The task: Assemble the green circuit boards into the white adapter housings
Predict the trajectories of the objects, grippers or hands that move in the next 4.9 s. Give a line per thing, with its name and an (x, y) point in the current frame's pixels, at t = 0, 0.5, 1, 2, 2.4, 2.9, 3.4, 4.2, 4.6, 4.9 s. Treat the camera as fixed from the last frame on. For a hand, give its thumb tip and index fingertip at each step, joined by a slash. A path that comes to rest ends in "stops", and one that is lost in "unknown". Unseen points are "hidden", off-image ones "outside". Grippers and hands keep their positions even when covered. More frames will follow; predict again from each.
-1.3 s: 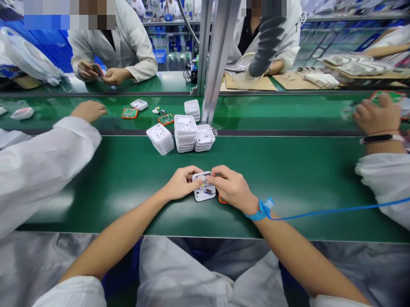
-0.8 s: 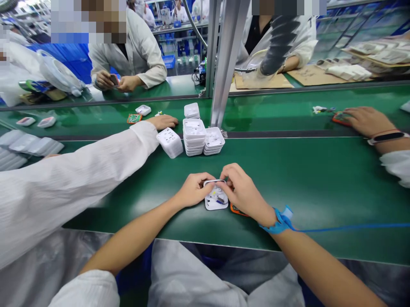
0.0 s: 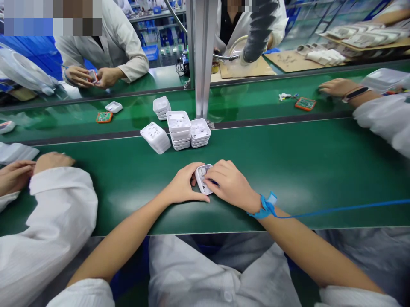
white adapter housing: (204, 179) (203, 178) (202, 178) (203, 181) (204, 178) (211, 78) (171, 98) stops
green circuit board in orange frame: (222, 196) (222, 196) (222, 196) hidden hidden (209, 94) (157, 98) stops
green circuit board in orange frame: (305, 104) (305, 104) (305, 104) (305, 104) (305, 104) (255, 106) (236, 107) (187, 185) (182, 193) (182, 195)
left hand: (212, 204)/(207, 168) (213, 201)/(207, 168) (211, 199)/(206, 167) (204, 196)/(208, 165) (203, 195)/(208, 163) (201, 187)/(206, 161) (201, 188)/(206, 167) (199, 178)/(201, 174) (206, 184)/(202, 180) (200, 178)/(200, 178)
right hand: (206, 180)/(206, 180) (206, 178)/(206, 180) (205, 180)/(204, 181) (208, 183)/(202, 166) (209, 185)/(207, 175) (218, 97)/(222, 101) (232, 110)/(245, 99) (211, 178)/(209, 172) (206, 180)/(200, 177) (204, 176)/(206, 166)

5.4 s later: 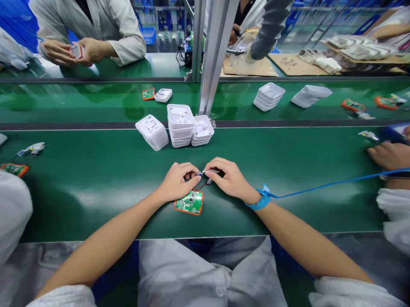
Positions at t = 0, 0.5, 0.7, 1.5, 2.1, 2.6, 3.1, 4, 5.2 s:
green circuit board in orange frame: (189, 202) (190, 203) (191, 202) (227, 197) (227, 199) (226, 197) (228, 197) (232, 194) (232, 194)
white adapter housing: (180, 114) (180, 114) (180, 114) (180, 114) (174, 115) (169, 109) (210, 164) (213, 183) (216, 174)
left hand: (200, 177)/(199, 179) (201, 179)/(200, 181) (201, 178)/(199, 181) (183, 129)/(170, 83) (174, 122)/(178, 109) (169, 109)/(168, 97) (202, 166)/(186, 160) (209, 173)/(204, 171) (215, 193)/(209, 166)
right hand: (207, 172)/(205, 175) (207, 174)/(205, 177) (207, 174)/(205, 177) (217, 170)/(223, 161) (218, 170)/(216, 168) (218, 168)/(216, 167) (220, 166)/(219, 165) (210, 173)/(210, 179) (215, 174)/(213, 177)

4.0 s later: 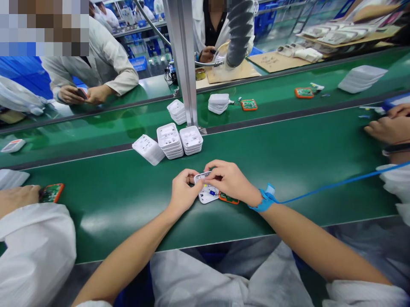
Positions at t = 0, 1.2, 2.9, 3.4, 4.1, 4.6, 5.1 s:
green circuit board in orange frame: (229, 197) (229, 197) (229, 197) (214, 171) (184, 116) stops
white adapter housing: (207, 188) (208, 179) (216, 180) (202, 148) (183, 104) stops
green circuit board in orange frame: (249, 105) (249, 105) (249, 105) (232, 113) (214, 123) (189, 204) (203, 201)
left hand: (204, 179)/(200, 177) (213, 197)/(203, 172) (208, 195)/(207, 167) (205, 187)/(203, 165) (203, 186)/(203, 171) (194, 176)/(197, 177) (207, 181)/(209, 175)
right hand: (204, 179)/(206, 184) (209, 179)/(208, 182) (214, 186)/(209, 176) unknown

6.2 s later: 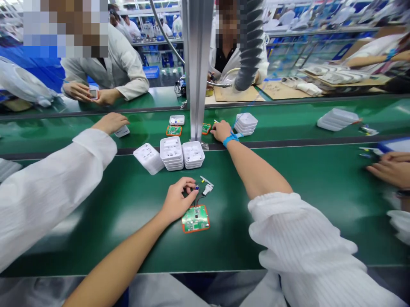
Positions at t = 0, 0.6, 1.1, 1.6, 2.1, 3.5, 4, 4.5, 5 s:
green circuit board in orange frame: (195, 219) (194, 221) (198, 222) (196, 221) (193, 220) (194, 231) (221, 218) (224, 218) (227, 209)
green circuit board in orange frame: (206, 129) (245, 136) (303, 162) (365, 177) stops
white adapter housing: (170, 148) (170, 148) (170, 148) (170, 148) (170, 148) (170, 148) (170, 148) (185, 163) (200, 208)
left hand: (195, 191)/(195, 184) (197, 192)/(198, 185) (201, 192)/(198, 184) (197, 190)/(198, 184) (198, 191)/(197, 191) (194, 196)/(196, 198) (178, 171)/(177, 144) (190, 175)/(184, 151) (190, 182)/(191, 191)
right hand: (211, 131)/(212, 129) (255, 123)/(254, 131) (315, 169)/(314, 174) (201, 182)/(201, 176) (204, 187)/(201, 191) (205, 193)/(204, 198) (217, 186)/(222, 181) (210, 196)/(204, 194) (206, 197)/(201, 194)

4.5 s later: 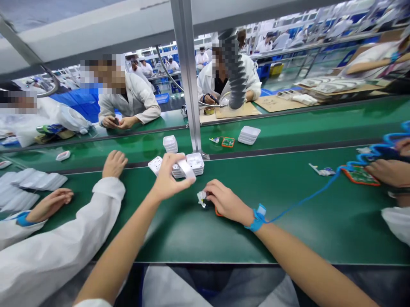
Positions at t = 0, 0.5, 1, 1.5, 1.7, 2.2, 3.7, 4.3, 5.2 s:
green circuit board in orange frame: (218, 211) (201, 187) (185, 165) (171, 145) stops
white adapter housing: (186, 169) (201, 208) (199, 207) (199, 200) (199, 199) (197, 200) (196, 197) (209, 136) (190, 143)
green circuit board in orange frame: hidden hidden hidden hidden hidden hidden (255, 141) (255, 141) (218, 166)
left hand: (191, 178)/(185, 160) (193, 186)/(194, 194) (191, 188)/(193, 194) (206, 215)/(201, 190) (206, 214)/(201, 190) (206, 214)/(200, 191) (203, 210)/(202, 187) (202, 207)/(204, 197) (202, 204)/(202, 202)
right hand: (209, 197)/(204, 195) (206, 198)/(202, 196) (201, 205)/(202, 205) (203, 199)/(204, 202) (203, 198)/(204, 201) (204, 201)/(205, 204) (206, 204)/(206, 194) (207, 146)/(210, 145) unknown

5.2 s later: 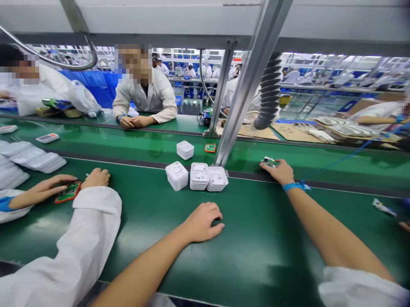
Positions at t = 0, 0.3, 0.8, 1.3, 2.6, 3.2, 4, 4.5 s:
green circuit board in orange frame: (260, 189) (244, 196) (221, 248) (232, 235) (225, 233) (226, 235) (227, 238) (228, 243)
left hand: (223, 225)/(223, 222) (220, 217)/(219, 215) (220, 219)/(219, 211) (220, 211)/(222, 204) (224, 216)/(220, 210) (227, 218)/(223, 213) (222, 215)/(222, 215) (221, 217)/(218, 221)

